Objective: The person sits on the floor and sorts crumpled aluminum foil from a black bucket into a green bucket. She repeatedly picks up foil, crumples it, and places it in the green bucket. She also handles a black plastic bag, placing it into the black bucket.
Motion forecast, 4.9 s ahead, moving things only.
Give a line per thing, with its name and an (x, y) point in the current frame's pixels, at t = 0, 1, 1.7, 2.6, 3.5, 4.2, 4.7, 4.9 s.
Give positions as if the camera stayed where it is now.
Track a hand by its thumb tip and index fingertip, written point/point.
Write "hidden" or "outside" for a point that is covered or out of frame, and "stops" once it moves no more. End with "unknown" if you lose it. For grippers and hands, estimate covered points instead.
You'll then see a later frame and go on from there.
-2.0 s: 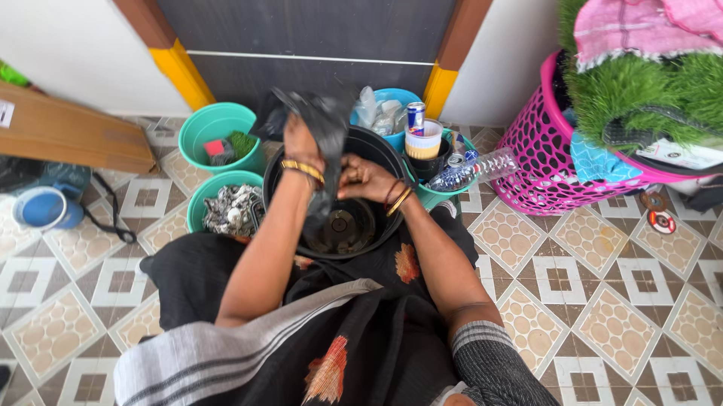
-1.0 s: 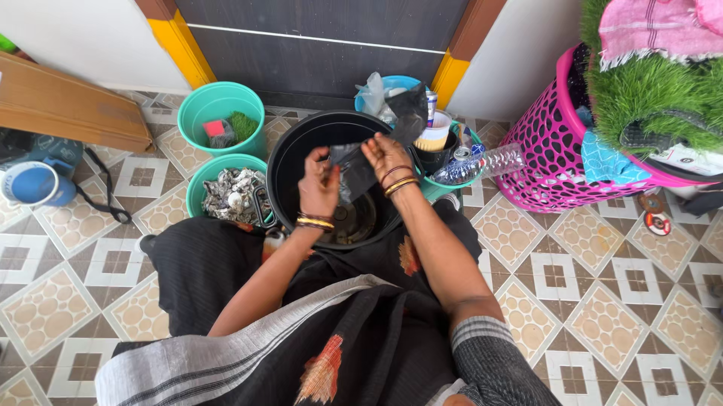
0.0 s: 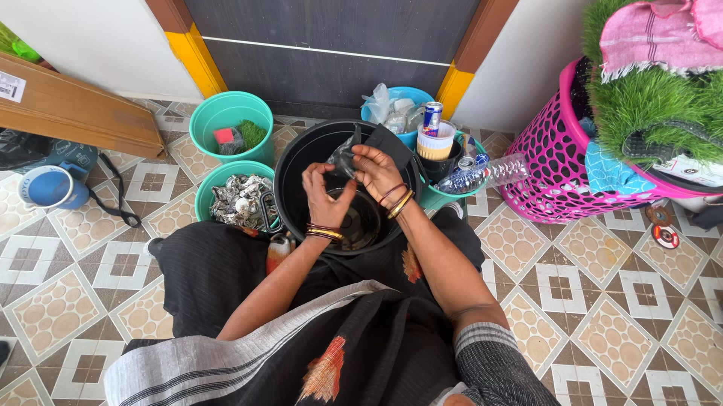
black plastic bag: (364, 149) (376, 150) (333, 183) (330, 147) (294, 122) (325, 145) (300, 171) (334, 164)
left hand: (350, 184)/(331, 169) (332, 155)/(312, 128) (332, 160)/(321, 135) (309, 157)/(310, 137) (308, 164)/(302, 143) (295, 149)/(307, 147) (321, 155)/(326, 176) (326, 158)/(328, 177)
right hand: (359, 158)/(356, 148) (341, 169)/(339, 157) (350, 164)/(348, 152) (325, 183)/(327, 153) (332, 168)/(337, 161) (327, 183)/(335, 163) (330, 178)/(334, 171) (352, 156)/(352, 161)

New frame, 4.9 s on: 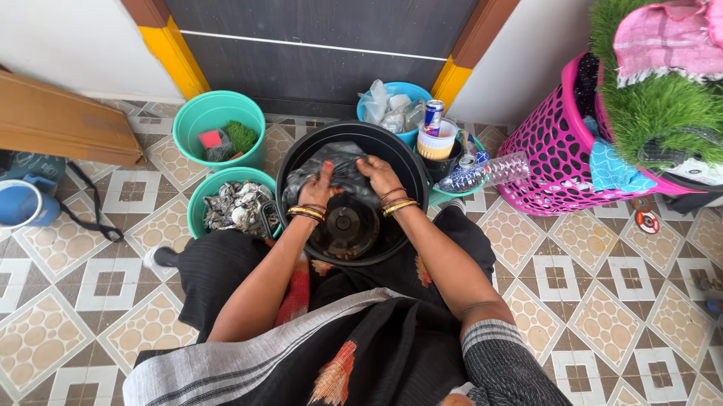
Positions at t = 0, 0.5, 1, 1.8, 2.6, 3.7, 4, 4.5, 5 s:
black plastic bag: (337, 169) (355, 162) (334, 183) (352, 195) (355, 186) (356, 183) (356, 200) (353, 208) (359, 185)
left hand: (328, 165)/(330, 182) (305, 163)/(309, 157) (310, 157)/(305, 132) (329, 168)/(335, 166) (341, 174)/(345, 171) (328, 170)/(331, 168) (350, 185)/(344, 166) (341, 182)/(347, 181) (332, 172)/(336, 171)
right hand: (355, 160)/(354, 165) (404, 131)/(405, 126) (350, 179)/(353, 155) (350, 173)/(351, 158) (352, 171)/(350, 168) (374, 161)/(381, 156) (358, 169)/(362, 163) (356, 178)/(356, 179) (368, 159)/(379, 153)

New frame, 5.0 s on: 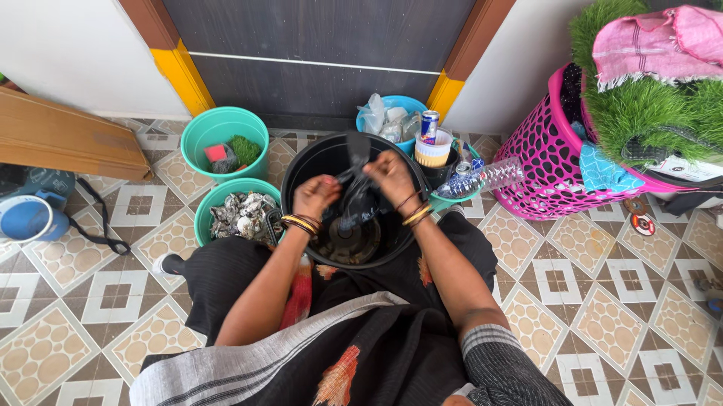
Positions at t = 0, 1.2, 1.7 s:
black plastic bag: (357, 194) (342, 176) (353, 184)
left hand: (331, 182)/(334, 181) (281, 158)/(286, 159) (308, 207)/(304, 185)
right hand: (365, 169)/(375, 163) (403, 157)/(398, 154) (399, 169)/(426, 163)

